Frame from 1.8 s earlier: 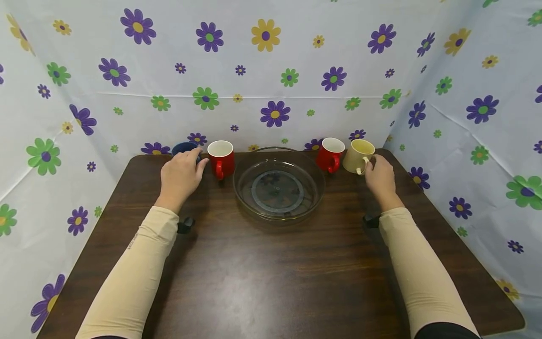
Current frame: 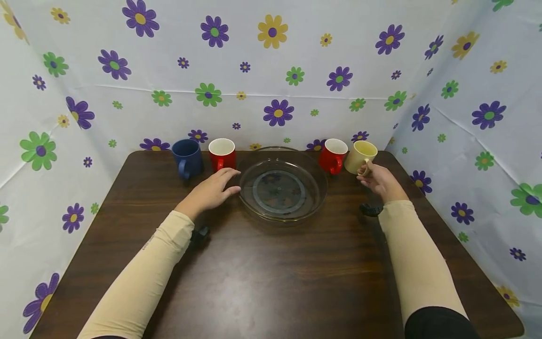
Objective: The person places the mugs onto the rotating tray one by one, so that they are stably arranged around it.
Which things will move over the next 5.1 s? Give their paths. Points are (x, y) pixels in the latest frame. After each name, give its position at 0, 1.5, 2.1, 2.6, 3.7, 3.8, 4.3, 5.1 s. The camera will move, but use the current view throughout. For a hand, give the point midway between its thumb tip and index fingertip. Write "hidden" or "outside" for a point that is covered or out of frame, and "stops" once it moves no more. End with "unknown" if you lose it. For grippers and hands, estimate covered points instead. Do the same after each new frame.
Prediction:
yellow mug: (361, 156) (366, 153) (369, 149) (368, 147) (356, 144) (355, 144) (348, 144) (329, 141)
right hand: (366, 164) (377, 162) (384, 158) (385, 156) (379, 153) (378, 153) (373, 152) (355, 148)

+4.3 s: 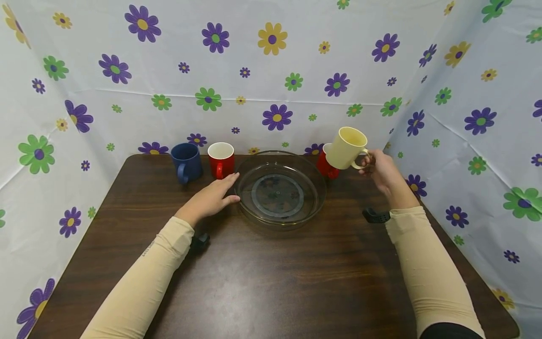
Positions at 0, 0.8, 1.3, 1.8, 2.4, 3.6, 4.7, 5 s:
yellow mug: (346, 148) (328, 145) (315, 147) (303, 148) (290, 147) (273, 165) stops
right hand: (370, 156) (352, 152) (340, 153) (326, 154) (313, 152) (293, 165) stops

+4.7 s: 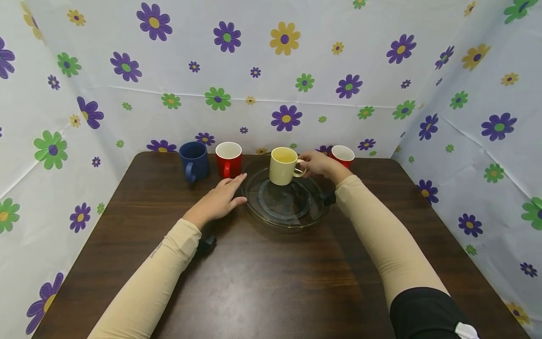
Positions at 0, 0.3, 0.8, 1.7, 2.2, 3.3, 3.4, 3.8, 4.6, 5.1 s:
red mug with white interior: (341, 158) (341, 158) (341, 158) (341, 158) (341, 158) (341, 158) (341, 158) (341, 158) (347, 171) (348, 170)
right hand: (298, 164) (299, 165) (301, 167) (308, 158) (326, 156) (347, 169) stops

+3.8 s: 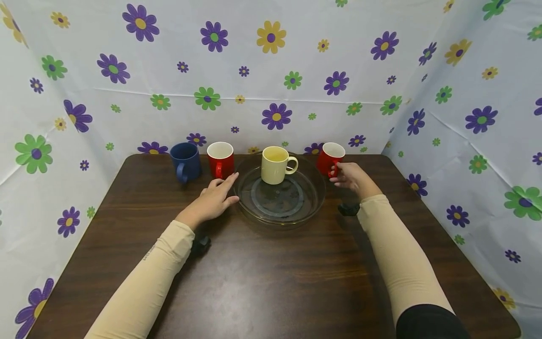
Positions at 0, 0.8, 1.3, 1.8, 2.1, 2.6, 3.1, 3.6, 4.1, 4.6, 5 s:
red mug with white interior: (331, 159) (330, 159) (330, 158) (331, 157) (331, 158) (333, 158) (335, 155) (337, 153) (336, 150) (335, 148) (330, 149)
right hand: (335, 166) (333, 165) (334, 165) (334, 165) (335, 166) (338, 165) (342, 163) (345, 161) (345, 158) stops

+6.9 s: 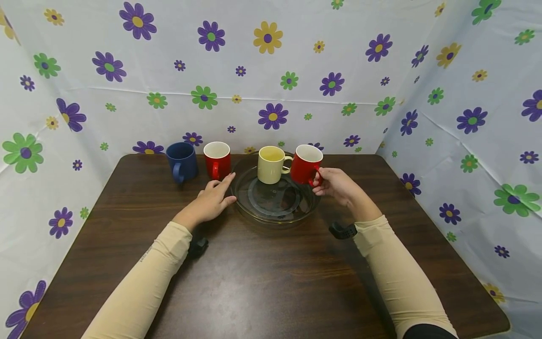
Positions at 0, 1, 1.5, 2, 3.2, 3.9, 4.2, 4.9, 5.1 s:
red mug with white interior: (306, 164) (299, 174) (299, 176) (300, 176) (296, 176) stops
right hand: (318, 175) (310, 181) (308, 182) (308, 185) (306, 190) stops

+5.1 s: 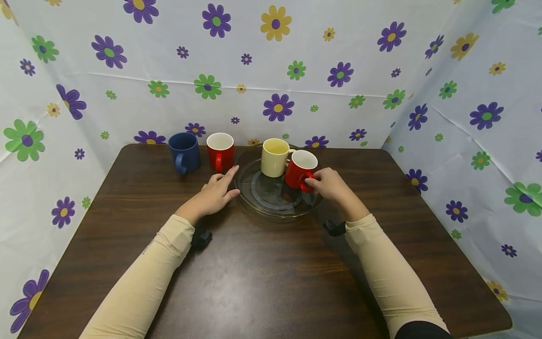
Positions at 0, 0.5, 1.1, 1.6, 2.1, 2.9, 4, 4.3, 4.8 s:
right hand: (308, 185) (309, 183) (309, 181) (322, 175) stops

